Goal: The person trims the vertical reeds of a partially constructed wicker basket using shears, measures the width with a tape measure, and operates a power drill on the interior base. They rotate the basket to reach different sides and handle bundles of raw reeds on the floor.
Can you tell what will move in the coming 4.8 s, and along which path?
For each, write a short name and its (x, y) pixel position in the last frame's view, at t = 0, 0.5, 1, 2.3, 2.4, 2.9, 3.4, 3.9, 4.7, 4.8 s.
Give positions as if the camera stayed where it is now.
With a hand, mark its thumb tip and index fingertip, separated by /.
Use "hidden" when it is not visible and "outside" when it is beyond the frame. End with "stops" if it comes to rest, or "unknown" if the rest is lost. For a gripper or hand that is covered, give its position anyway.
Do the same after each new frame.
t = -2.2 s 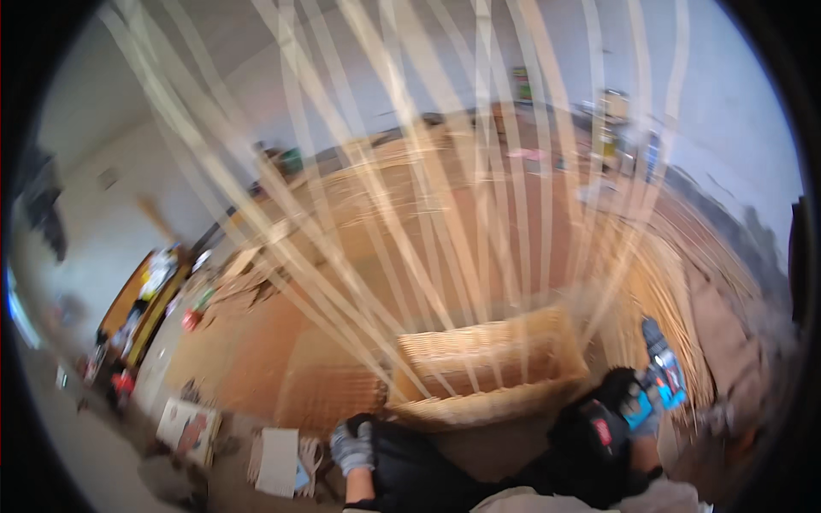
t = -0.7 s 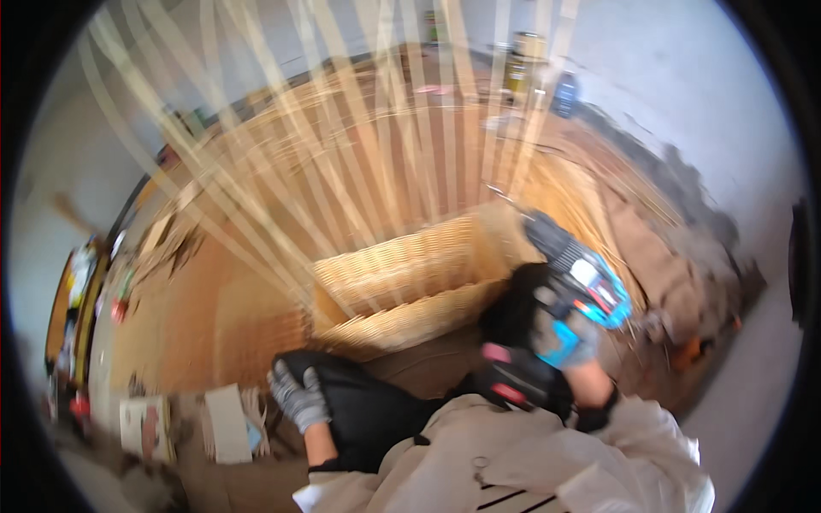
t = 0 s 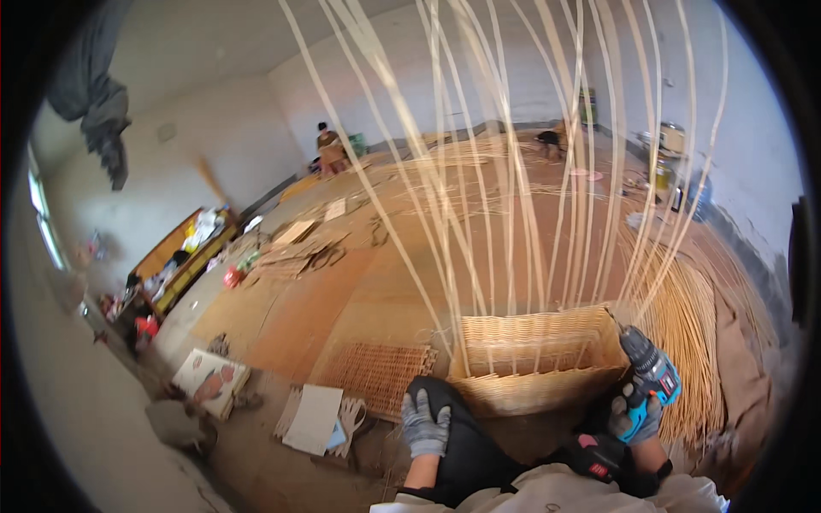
blue cordless power drill: (653, 372) (616, 371) (628, 394) (584, 410) (582, 412) (578, 409) (587, 415) (587, 412) (577, 404) (575, 404)
left hand: (447, 409)/(420, 391) (455, 424)/(433, 407) (571, 394)/(594, 379) (535, 409)/(561, 399) (531, 410)/(564, 397) (533, 410)/(569, 396) (536, 418)/(570, 406) (534, 415)/(568, 400) stops
right hand: (657, 395)/(630, 388) (620, 398)/(585, 388) (616, 419)/(613, 394) (588, 426)/(588, 424) (586, 429)/(585, 426) (585, 408)/(577, 411) (580, 435)/(582, 430) (587, 441)/(588, 430) (577, 417)/(573, 419) (575, 415)/(570, 417)

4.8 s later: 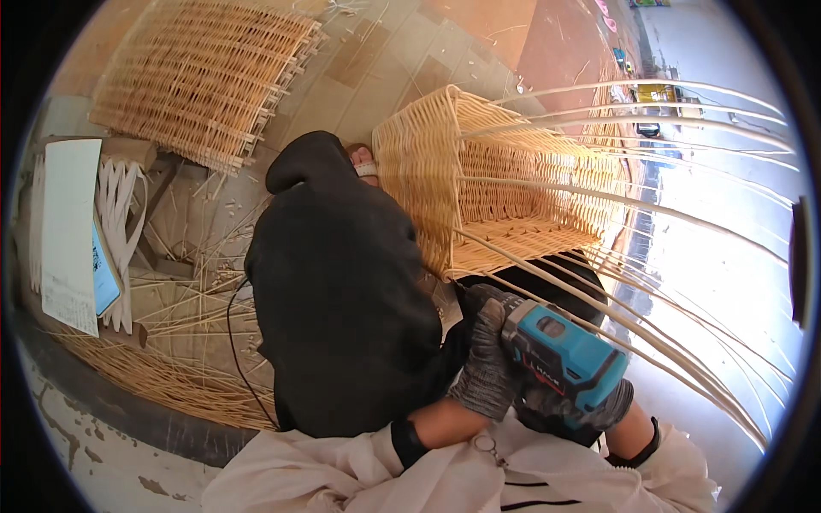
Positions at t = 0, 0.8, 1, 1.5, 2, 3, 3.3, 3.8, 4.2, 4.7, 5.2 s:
blue cordless power drill: (559, 353) (555, 354) (550, 355) (544, 356) (541, 351) (571, 404) (551, 391) (600, 371) (585, 349) stops
left hand: (484, 297)/(536, 307) (479, 302)/(525, 309) (476, 297)/(530, 306) (470, 300)/(528, 308) (470, 297)/(525, 303) (544, 355)/(549, 368) (538, 352)/(559, 349) (578, 324)/(603, 334) (565, 304)/(577, 319) stops
right hand: (551, 366)/(530, 343) (567, 349)/(536, 330) (540, 365)/(520, 335) (534, 366)/(514, 347) (535, 359)/(517, 342) (551, 412)/(555, 380) (519, 411)/(525, 377) (568, 397)/(589, 354) (554, 374)/(569, 341) (559, 372)/(572, 336) (565, 370)/(579, 340)

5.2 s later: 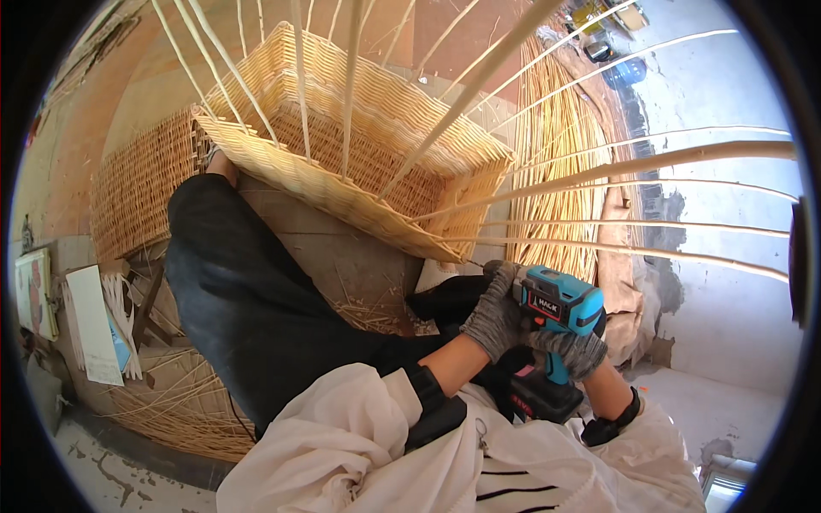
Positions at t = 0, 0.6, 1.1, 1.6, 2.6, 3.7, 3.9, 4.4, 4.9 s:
blue cordless power drill: (557, 303) (562, 277) (556, 285) (553, 287) (545, 285) (554, 346) (559, 342) (546, 328) (556, 343)
left hand: (505, 261)/(535, 272) (505, 254)/(528, 255) (498, 259)/(518, 257) (498, 260)/(514, 259) (487, 257)/(509, 254) (516, 301)/(536, 309) (518, 300)/(543, 305) (494, 291)/(528, 294) (512, 297)/(539, 302)
right hand: (530, 336)/(536, 296) (549, 329)/(542, 308) (541, 328)/(538, 314) (533, 325)/(532, 310) (525, 318)/(523, 305) (523, 380)/(538, 336) (527, 379)/(536, 339) (520, 370)/(527, 321) (524, 383)/(536, 331)

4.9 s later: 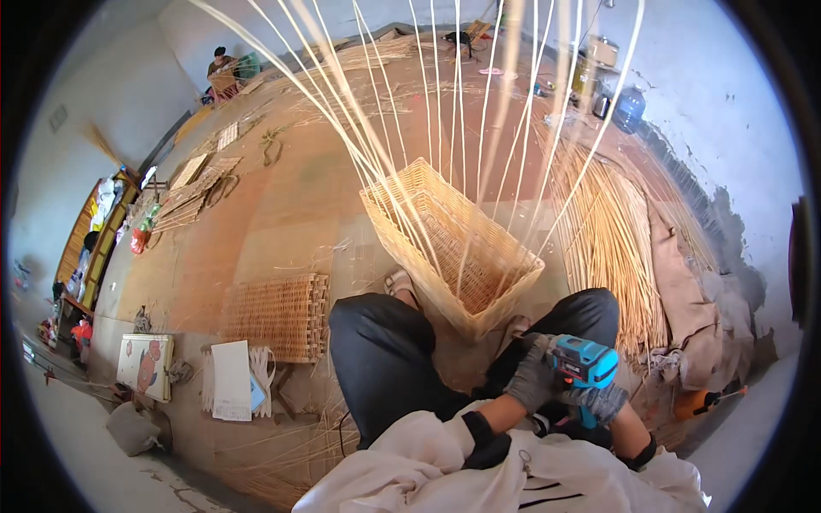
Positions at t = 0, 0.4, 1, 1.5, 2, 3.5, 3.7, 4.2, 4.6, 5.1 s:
blue cordless power drill: (581, 363) (570, 363) (569, 321) (561, 313) (561, 314) (554, 314) (562, 317) (554, 317) (552, 318) (577, 321)
left hand: (539, 338)/(564, 337) (529, 343)/(556, 340) (521, 312)/(552, 305) (517, 308)/(541, 304) (514, 307)/(542, 303) (525, 313)/(533, 310) (526, 321)/(538, 313) (519, 315)/(528, 312) (513, 313)/(524, 309) (529, 309)/(549, 307)
right hand: (555, 398)/(553, 353) (553, 380)/(545, 350) (556, 366)/(551, 335) (550, 354)/(543, 326) (550, 357)/(545, 333) (539, 344)/(538, 326) (545, 349)/(541, 331) (542, 351)/(539, 332) (538, 348)/(536, 336) (563, 361)/(559, 348)

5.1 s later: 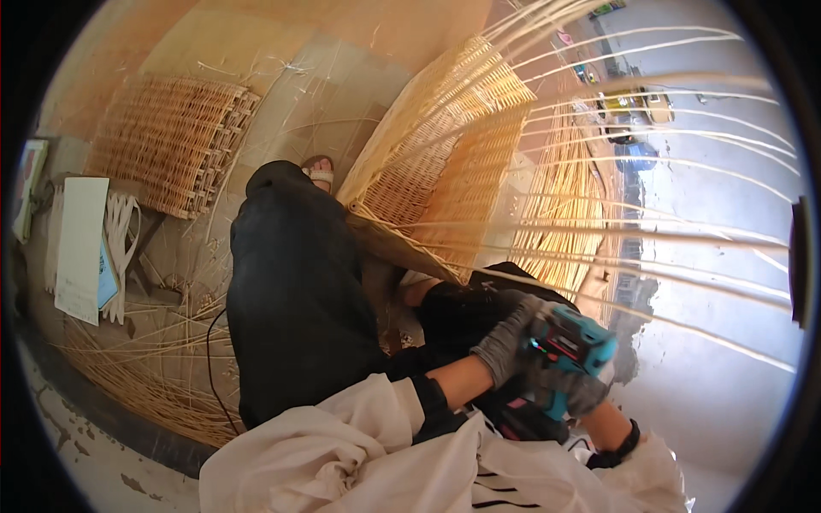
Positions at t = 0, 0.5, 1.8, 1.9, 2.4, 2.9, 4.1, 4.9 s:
blue cordless power drill: (570, 342) (542, 372) (549, 362) (549, 358) (570, 339) (565, 351) stops
left hand: (524, 295)/(541, 305) (518, 373)/(533, 346) (512, 357)/(538, 338) (503, 321)/(536, 330) (525, 293)/(547, 309) (519, 302)/(542, 322) (522, 311)/(540, 314) (522, 309)/(529, 312)
right hand: (542, 375)/(535, 354) (513, 403)/(534, 356) (523, 394)/(540, 350) (521, 393)/(534, 349) (538, 370)/(550, 334) (530, 386)/(540, 348) (539, 391)/(542, 373) (533, 388)/(535, 365)

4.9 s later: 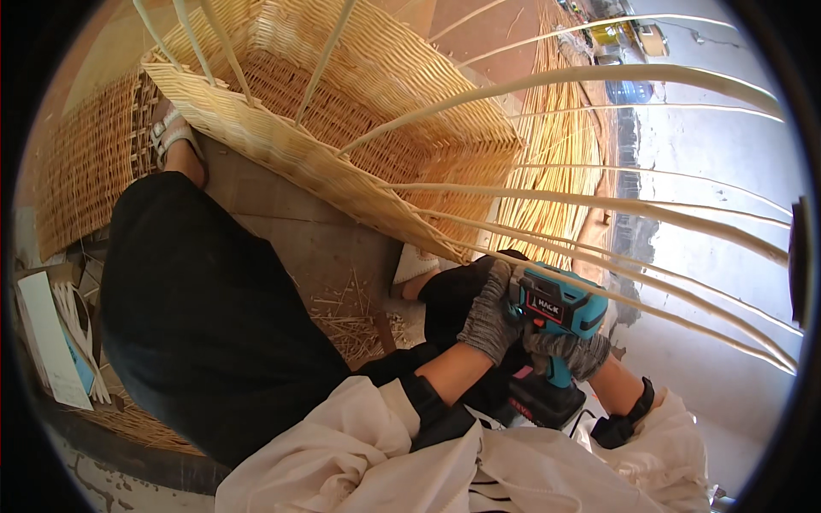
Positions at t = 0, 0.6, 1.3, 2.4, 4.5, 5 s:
blue cordless power drill: (558, 303) (554, 297) (542, 289) (553, 355) hidden hidden
wicker basket with long upright reeds: (340, 122) (340, 122) (340, 122) (340, 122) (340, 122) (353, 89)
left hand: (504, 263)/(512, 264) (497, 260)/(513, 262) (491, 253)/(519, 260) (585, 331)/(563, 318) unknown
right hand: (532, 343)/(529, 319) (527, 341)/(525, 326) (525, 338)/(521, 332) (525, 391)/(530, 355) (712, 432)/(705, 449) (395, 103)/(397, 107)

